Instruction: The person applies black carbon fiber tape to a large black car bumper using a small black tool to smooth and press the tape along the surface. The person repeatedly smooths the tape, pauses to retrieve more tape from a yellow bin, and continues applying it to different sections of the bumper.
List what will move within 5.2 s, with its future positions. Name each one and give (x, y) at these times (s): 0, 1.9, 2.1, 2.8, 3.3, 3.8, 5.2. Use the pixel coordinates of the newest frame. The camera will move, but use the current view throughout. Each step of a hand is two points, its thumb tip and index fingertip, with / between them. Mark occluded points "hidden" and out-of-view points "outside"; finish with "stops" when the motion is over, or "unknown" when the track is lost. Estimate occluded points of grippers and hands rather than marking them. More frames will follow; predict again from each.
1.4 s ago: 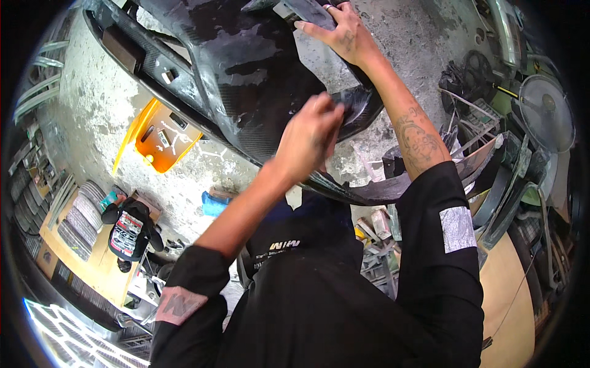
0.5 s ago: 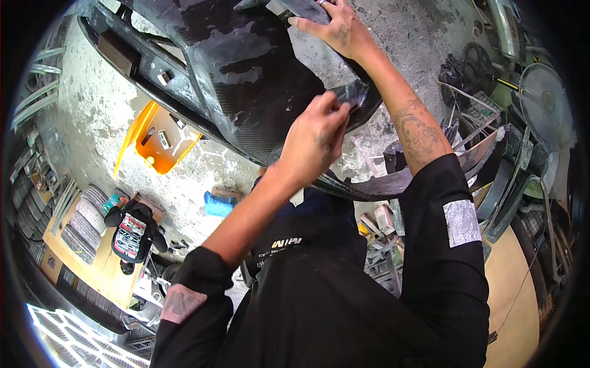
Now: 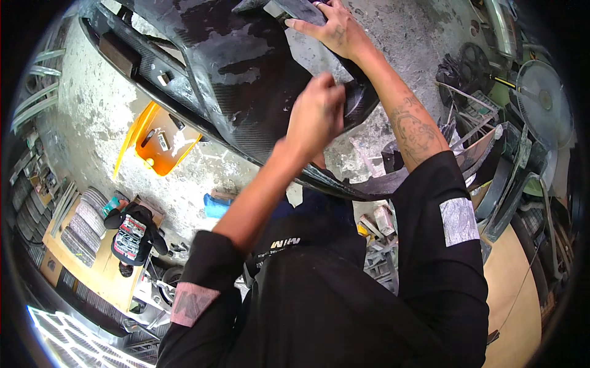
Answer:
black sandpaper sheet: (337, 85) (337, 80) (336, 103) (335, 82) (350, 98) (316, 59) (189, 136)
left hand: (338, 105)/(341, 100) (338, 94)/(342, 88) (344, 120)/(344, 115) (340, 97)/(337, 97) (350, 118)/(354, 115) (332, 85)/(332, 85) (183, 121)/(187, 123)
right hand: (290, 22)/(309, 2) (285, 24)/(310, 0) (291, 21)/outside (288, 18)/outside (302, 24)/(324, 2) (302, 22)/(277, 20) (389, 15)/(397, 3)

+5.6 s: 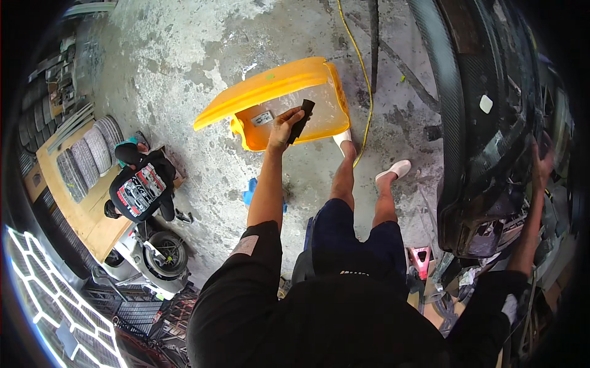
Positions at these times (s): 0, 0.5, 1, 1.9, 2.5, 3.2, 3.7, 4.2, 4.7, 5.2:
black sandpaper sheet: (301, 121) (315, 122) (293, 128) (502, 214) (470, 239) (458, 255) (458, 259) (457, 264) (446, 261) (429, 256)
narrow dark sanding block: hidden hidden (327, 116) (423, 213) hidden hidden hidden hidden hidden hidden
left hand: (303, 112)/(306, 108) (310, 114)/(309, 106) (299, 109)/(300, 112) (502, 225)/(491, 219) (485, 244)/(488, 219) (474, 256)/(482, 233) (470, 265)/(477, 243) (461, 253)/(464, 249) (448, 246)/(451, 242) (439, 236)/(445, 228)
right hand: (538, 142)/(545, 133) (315, 125)/(325, 116) (327, 111)/(336, 101) (414, 218)/(421, 205) (466, 240)/(475, 217) (469, 256)/(476, 244) (476, 259)/(489, 242) (477, 264)/(487, 252) (469, 264)/(477, 252) (455, 255)/(467, 249)

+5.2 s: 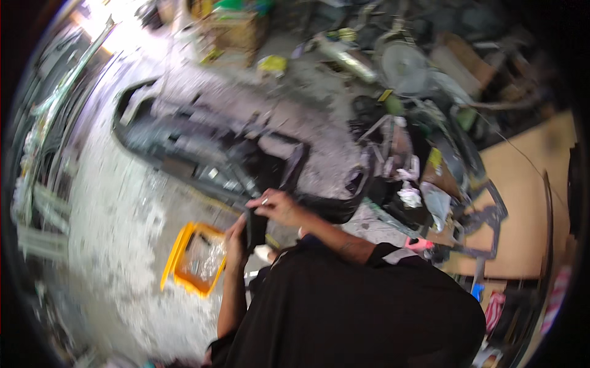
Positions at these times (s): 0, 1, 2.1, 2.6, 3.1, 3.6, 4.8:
black sandpaper sheet: (255, 228) (270, 219) (264, 209) (264, 202) (263, 206) (255, 210) (253, 210)
left hand: (241, 218)/(251, 213) (256, 205)/(266, 201) (249, 204)/(266, 200) (248, 206)/(242, 192) (249, 207)/(242, 191) (247, 207)/(244, 194) (241, 209)/(243, 197)
right hand: (258, 212)/(249, 204) (277, 203)/(271, 194) (270, 201)/(266, 182) (274, 190)/(272, 180) (269, 199)/(267, 190) (263, 200)/(264, 199) (260, 200)/(260, 195)

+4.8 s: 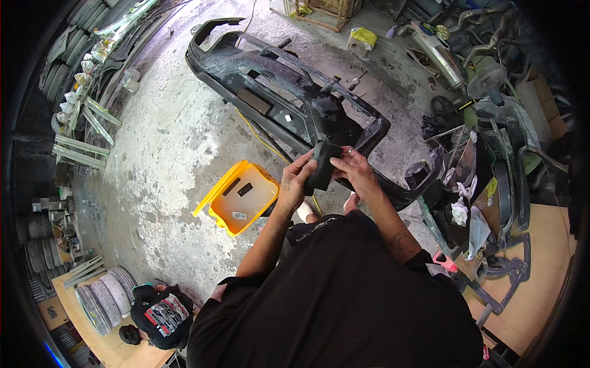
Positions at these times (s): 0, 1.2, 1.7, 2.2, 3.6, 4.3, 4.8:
black sandpaper sheet: (323, 166) (314, 161) (315, 164) (316, 165) (319, 163) (353, 154) (295, 175)
left hand: (311, 161)/(316, 151) (301, 156)/(310, 151) (300, 156)/(317, 155) (304, 157)/(319, 159) (318, 167)/(318, 168) (352, 163)/(349, 160) (301, 179)/(293, 176)
right hand: (334, 158)/(334, 154) (326, 163)/(330, 160) (326, 168)/(330, 166) (325, 169)/(330, 167) (330, 165)/(326, 163) (357, 153)/(353, 150) (336, 162)/(334, 153)

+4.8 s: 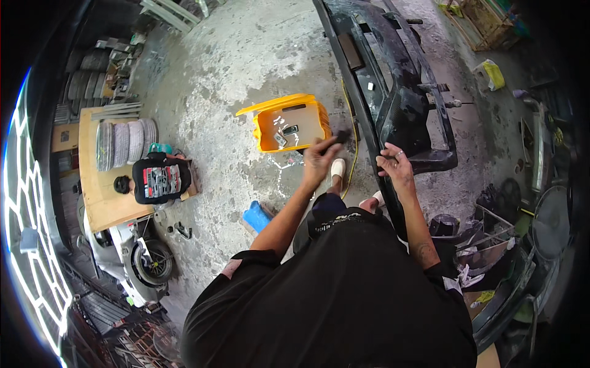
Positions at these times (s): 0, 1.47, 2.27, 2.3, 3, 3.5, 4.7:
black sandpaper sheet: (337, 140) (423, 136) (444, 153) (444, 152) (446, 147) (447, 151) (441, 150)
left hand: (339, 148)/(335, 139) (410, 144)/(416, 131) (449, 153)/(452, 149) (449, 153)/(452, 149) (441, 150)/(444, 147) (444, 155)/(447, 152) (439, 158)/(444, 153)
right hand: (381, 157)/(385, 147) (458, 157)/(446, 156) (454, 157)/(442, 157) (455, 157)/(442, 158) (457, 155)/(448, 160) stops

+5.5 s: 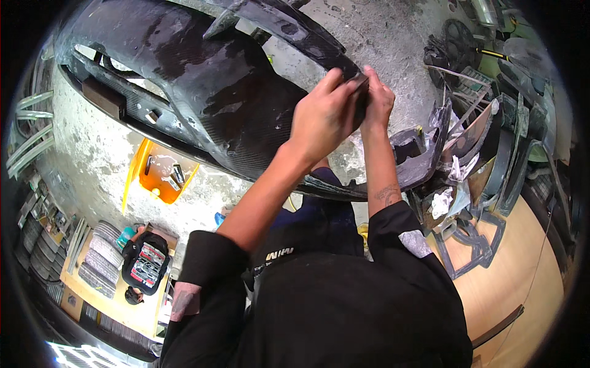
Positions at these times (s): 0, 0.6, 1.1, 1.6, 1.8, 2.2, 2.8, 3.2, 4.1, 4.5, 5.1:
black sandpaper sheet: (358, 83) (338, 97) (333, 87) (318, 101) (342, 96) (331, 100) (295, 121) (311, 119) (309, 113) (302, 142) (321, 89)
left hand: (353, 99)/(359, 86) (334, 117)/(338, 107) (330, 100)/(332, 95) (315, 113)/(315, 105) (335, 114)/(339, 103) (328, 115)/(331, 108) (299, 121)/(301, 114) (310, 138)/(312, 131) (310, 128)/(314, 116) (304, 151)/(307, 135) (321, 104)/(324, 96)
right hand: (370, 67)/(361, 83) (373, 68)/(365, 87) (370, 66)/(362, 85) (375, 61)/(372, 78) (348, 52)/(355, 62) (353, 61)/(348, 53) (335, 58)/(354, 43) (323, 73)/(348, 48) (318, 68)/(346, 49) (323, 68)/(350, 51) (314, 68)/(344, 50)

